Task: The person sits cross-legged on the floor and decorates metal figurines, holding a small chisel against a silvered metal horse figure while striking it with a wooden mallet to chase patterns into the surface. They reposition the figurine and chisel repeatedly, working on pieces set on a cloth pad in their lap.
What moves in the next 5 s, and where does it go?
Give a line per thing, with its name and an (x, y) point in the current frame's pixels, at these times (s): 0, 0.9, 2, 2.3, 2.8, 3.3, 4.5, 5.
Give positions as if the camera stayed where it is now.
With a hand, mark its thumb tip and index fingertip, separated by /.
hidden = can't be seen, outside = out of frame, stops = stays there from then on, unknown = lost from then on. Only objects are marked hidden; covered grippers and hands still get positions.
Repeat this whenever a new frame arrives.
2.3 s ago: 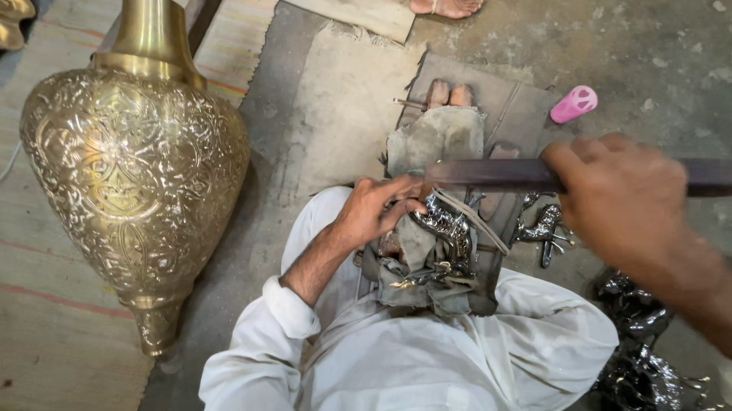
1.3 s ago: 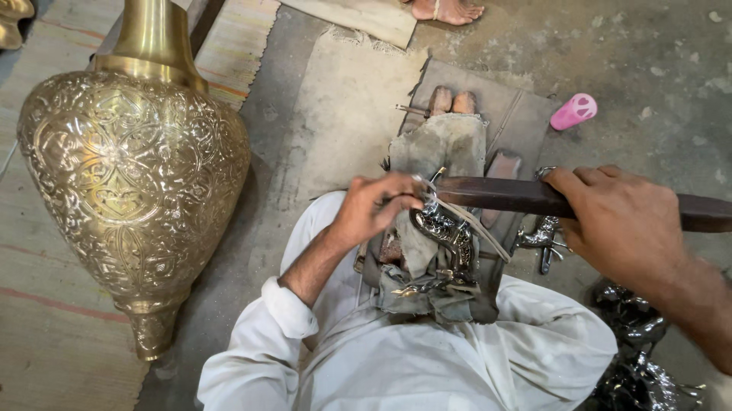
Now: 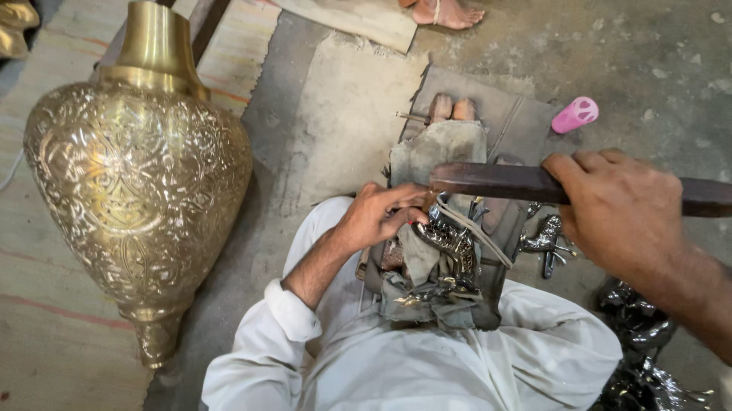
dark wooden mallet stick: (595, 187) (572, 200) (568, 158) (572, 151) (559, 134) (549, 175) (581, 171) (574, 168)
small chisel: (428, 202) (413, 195) (422, 196) (425, 196) (420, 192) (418, 202) (425, 204) (427, 205)
left hand: (409, 212)/(428, 192) (417, 205)/(414, 183) (427, 208)/(421, 182) (428, 211)/(422, 185) (425, 209)/(419, 183) (423, 220)/(415, 196) (429, 218)/(421, 195) (426, 219)/(424, 195)
right hand: (574, 201)/(561, 168) (554, 224)/(551, 189) (551, 171)/(535, 142) (555, 170)/(543, 137) (549, 152)/(552, 116) (540, 195)/(527, 161) (560, 186)/(545, 156) (559, 185)/(548, 154)

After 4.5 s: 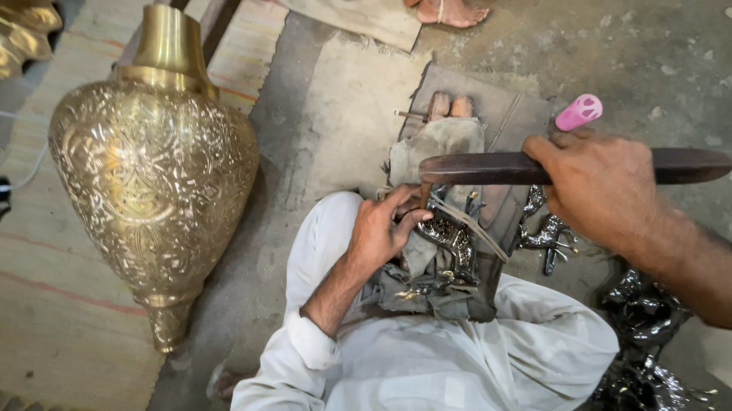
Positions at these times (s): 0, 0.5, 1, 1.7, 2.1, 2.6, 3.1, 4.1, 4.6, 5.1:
dark wooden mallet stick: (576, 167) (569, 163) (549, 153) (594, 174) (564, 193) (581, 189) (574, 189) (575, 178) (601, 195) (536, 190)
small chisel: (424, 199) (426, 200) (422, 191) (414, 189) (417, 210) (423, 209) (425, 208) (427, 202) (401, 198) (399, 197)
left hand: (428, 212)/(420, 190) (425, 213)/(423, 190) (430, 208)/(419, 183) (425, 201)/(413, 178) (417, 220)/(420, 196) (420, 218)/(423, 196) (420, 219)/(422, 199) (429, 215)/(425, 188) (417, 202)/(406, 183) (415, 203)/(395, 198)
right hand: (556, 182)/(541, 152) (555, 180)/(544, 150) (543, 170)/(546, 143) (568, 186)/(543, 163) (553, 213)/(542, 178) (559, 201)/(546, 170) (558, 206)/(552, 175) (567, 191)/(571, 160) (570, 211)/(550, 177) (512, 211)/(509, 177)

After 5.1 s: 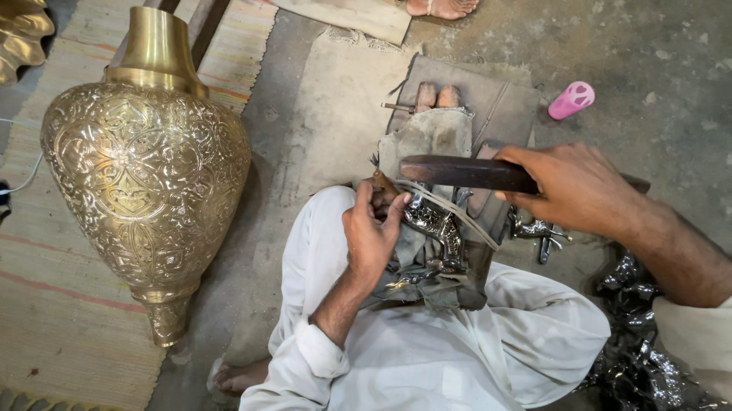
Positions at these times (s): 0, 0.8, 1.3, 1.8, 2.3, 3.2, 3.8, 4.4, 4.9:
dark wooden mallet stick: (523, 178) (516, 112) (521, 121) (535, 117) (516, 123) (512, 117) (529, 148) (549, 136) (528, 137)
small chisel: (389, 190) (389, 189) (389, 190) (389, 192) (385, 198) (373, 198) (391, 210) (390, 205) (392, 201)
left hand: (405, 195)/(386, 190) (406, 196)/(383, 188) (406, 198)/(384, 189) (407, 198)/(386, 188) (401, 199)/(385, 190) (391, 201)/(377, 198) (409, 208)/(391, 203) stops
right hand: (500, 199)/(496, 166) (479, 143)/(453, 99) (488, 140)/(460, 101) (486, 147)/(462, 91) (487, 149)/(468, 118) (462, 131)/(446, 107) (517, 174)/(487, 143) (511, 157)/(490, 135) (508, 156)/(483, 126)

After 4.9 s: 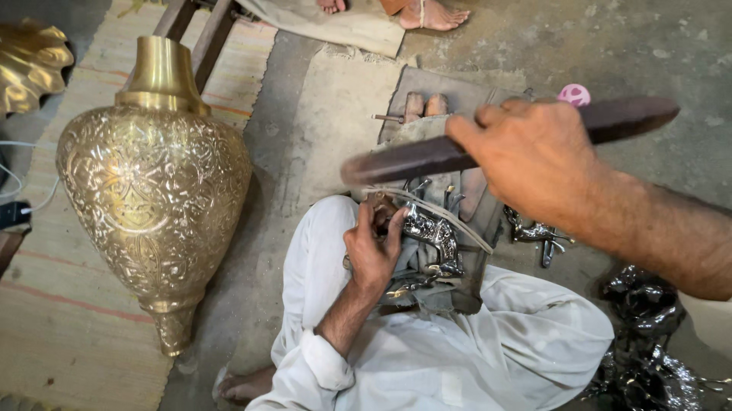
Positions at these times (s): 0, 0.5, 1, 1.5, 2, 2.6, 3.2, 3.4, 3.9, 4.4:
dark wooden mallet stick: (510, 140) (525, 144) (533, 141) (521, 139) (483, 134) (457, 118) (521, 136) (525, 138) (532, 151) (545, 155)
left hand: (404, 211)/(385, 207) (404, 211)/(387, 201) (405, 211)/(388, 201) (406, 212)/(387, 198) (397, 211)/(379, 202) (401, 213)/(381, 206) (401, 212)/(381, 206) (393, 215)/(377, 207) (408, 221)/(391, 216) (408, 220)/(388, 225)
right hand: (493, 159)/(465, 131) (497, 165)/(474, 140) (497, 158)/(483, 141) (503, 159)/(479, 134) (481, 155)/(458, 122) (455, 136)/(435, 98) (477, 157)/(461, 135) (507, 157)/(486, 136) (512, 167)/(485, 149) (507, 170)/(490, 154)

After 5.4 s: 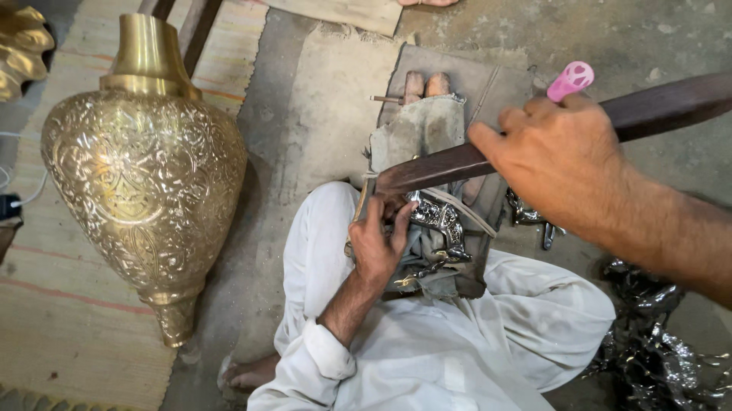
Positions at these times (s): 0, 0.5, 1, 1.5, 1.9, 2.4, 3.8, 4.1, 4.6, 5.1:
dark wooden mallet stick: (558, 136) (554, 135) (531, 140) (556, 124) (553, 141) (542, 236) (518, 275) (517, 275) (518, 274) (544, 281)
small chisel: (393, 203) (393, 203) (394, 202) (390, 204) (388, 197) (330, 200) (441, 215) (444, 216) stops
left hand: (410, 205)/(390, 203) (409, 206)/(392, 195) (410, 205)/(395, 202) (407, 203)/(392, 197) (404, 201)/(386, 193) (345, 207)/(332, 188) (427, 222)/(452, 205) stops
right hand: (515, 152)/(507, 138) (516, 149)/(498, 134) (516, 164)/(494, 130) (513, 142)/(493, 130) (514, 160)/(496, 138) (541, 231)/(526, 237) (506, 282)/(529, 252) (508, 287)/(529, 259) (509, 286)/(531, 263) (513, 281)/(536, 263)

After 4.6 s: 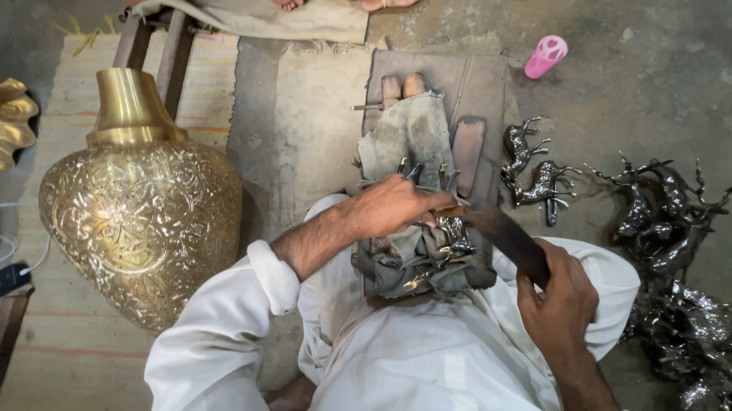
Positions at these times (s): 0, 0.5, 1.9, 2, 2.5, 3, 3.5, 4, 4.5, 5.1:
dark wooden mallet stick: (527, 256) (555, 258) (540, 268) (532, 264) (562, 220) (549, 203) (552, 202) (548, 206) (572, 200) (568, 201)
small chisel: (444, 212) (448, 211) (435, 198) (434, 192) (434, 204) (435, 202) (436, 201) (439, 201) (440, 202) (431, 204)
left hand: (431, 223)/(452, 201) (429, 221)/(451, 203) (429, 212)/(444, 189) (430, 211)/(438, 183) (422, 216)/(436, 194) (426, 214)/(435, 194) (417, 212)/(437, 190) (417, 214)/(442, 191) (422, 217)/(438, 194) (423, 216)/(433, 194)
right hand: (521, 270)/(538, 243) (524, 264)/(543, 242) (526, 278)/(532, 247) (518, 278)/(528, 253) (532, 230)/(550, 207) (547, 219)/(544, 183) (541, 207)/(557, 179) (548, 215)/(552, 182) (559, 220)/(565, 186) (556, 216)/(572, 186)

